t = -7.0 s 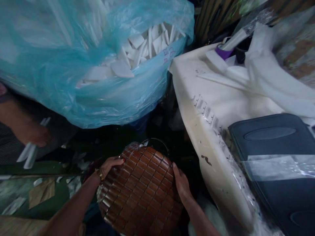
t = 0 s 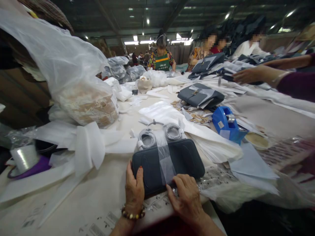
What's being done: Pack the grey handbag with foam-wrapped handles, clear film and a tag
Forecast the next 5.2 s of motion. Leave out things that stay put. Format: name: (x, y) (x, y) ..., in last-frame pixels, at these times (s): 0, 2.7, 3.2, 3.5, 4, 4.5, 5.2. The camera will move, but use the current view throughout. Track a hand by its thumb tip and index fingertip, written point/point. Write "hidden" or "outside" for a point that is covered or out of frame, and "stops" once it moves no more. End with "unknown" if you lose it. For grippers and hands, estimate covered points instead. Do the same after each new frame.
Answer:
grey handbag with wrapped handles: (166, 164) hidden (174, 162) (174, 162) (185, 152) (185, 158) (186, 157)
curved white foam strip: (96, 144) (76, 104) (163, 130) (158, 128) (202, 156) (221, 154) (220, 121)
left hand: (139, 170)/(132, 161) (72, 101)/(88, 110) (180, 142)/(179, 141) (179, 141)/(174, 144) (183, 137)/(200, 130) (183, 154)/(189, 152) (186, 155)/(191, 151)

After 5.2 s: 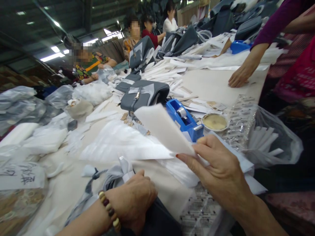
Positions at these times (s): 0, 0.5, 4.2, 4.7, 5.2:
grey handbag with wrapped handles: (150, 220) (144, 219) (91, 213) (83, 219) outside
curved white foam strip: (167, 134) (166, 180) (73, 230) (67, 231) outside
left hand: (144, 228)/(149, 215) (143, 226)/(156, 205) outside (68, 232)/(76, 227) (63, 222)/outside
right hand: (182, 153)/(191, 162) (163, 174)/(165, 177) unknown

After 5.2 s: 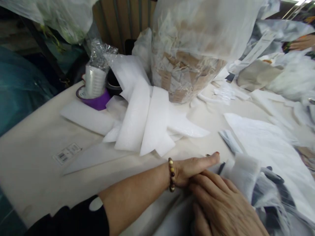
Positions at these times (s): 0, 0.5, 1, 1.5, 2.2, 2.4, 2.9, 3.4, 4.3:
grey handbag with wrapped handles: (241, 213) (230, 221) (232, 228) outside outside outside outside (253, 230) (232, 214)
curved white foam strip: (199, 190) (191, 201) (197, 200) (191, 213) (192, 210) (192, 205) (199, 198) (203, 188) (213, 165)
left hand: (217, 154)/(219, 180) (176, 221)/(183, 204) (184, 219)/(191, 229) (190, 227)/(200, 226) (174, 233)/(192, 226) (183, 230)/outside (193, 228)/outside (199, 226)/outside (172, 143)/(164, 125)
right hand: (203, 204)/(190, 196) (201, 197)/(196, 208) (201, 197)/(201, 214) (203, 195)/(203, 212) (201, 190)/(200, 205) (201, 189)/(202, 207) (205, 190)/(203, 209) (212, 188)/(205, 203) (196, 180)/(189, 186)

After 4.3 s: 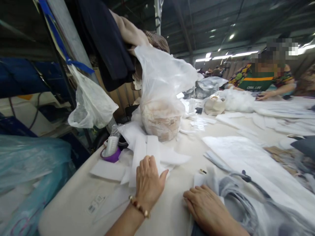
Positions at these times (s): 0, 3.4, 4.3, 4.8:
grey handbag with wrapped handles: (221, 220) outside outside outside
curved white foam strip: (153, 151) outside outside outside
left hand: (165, 172)/(158, 161) outside outside unknown
right hand: (190, 199)/(188, 207) outside outside unknown

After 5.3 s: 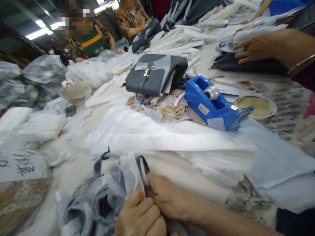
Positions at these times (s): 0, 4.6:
grey handbag with wrapped handles: (130, 206) outside
left hand: (167, 215)/(161, 234) outside

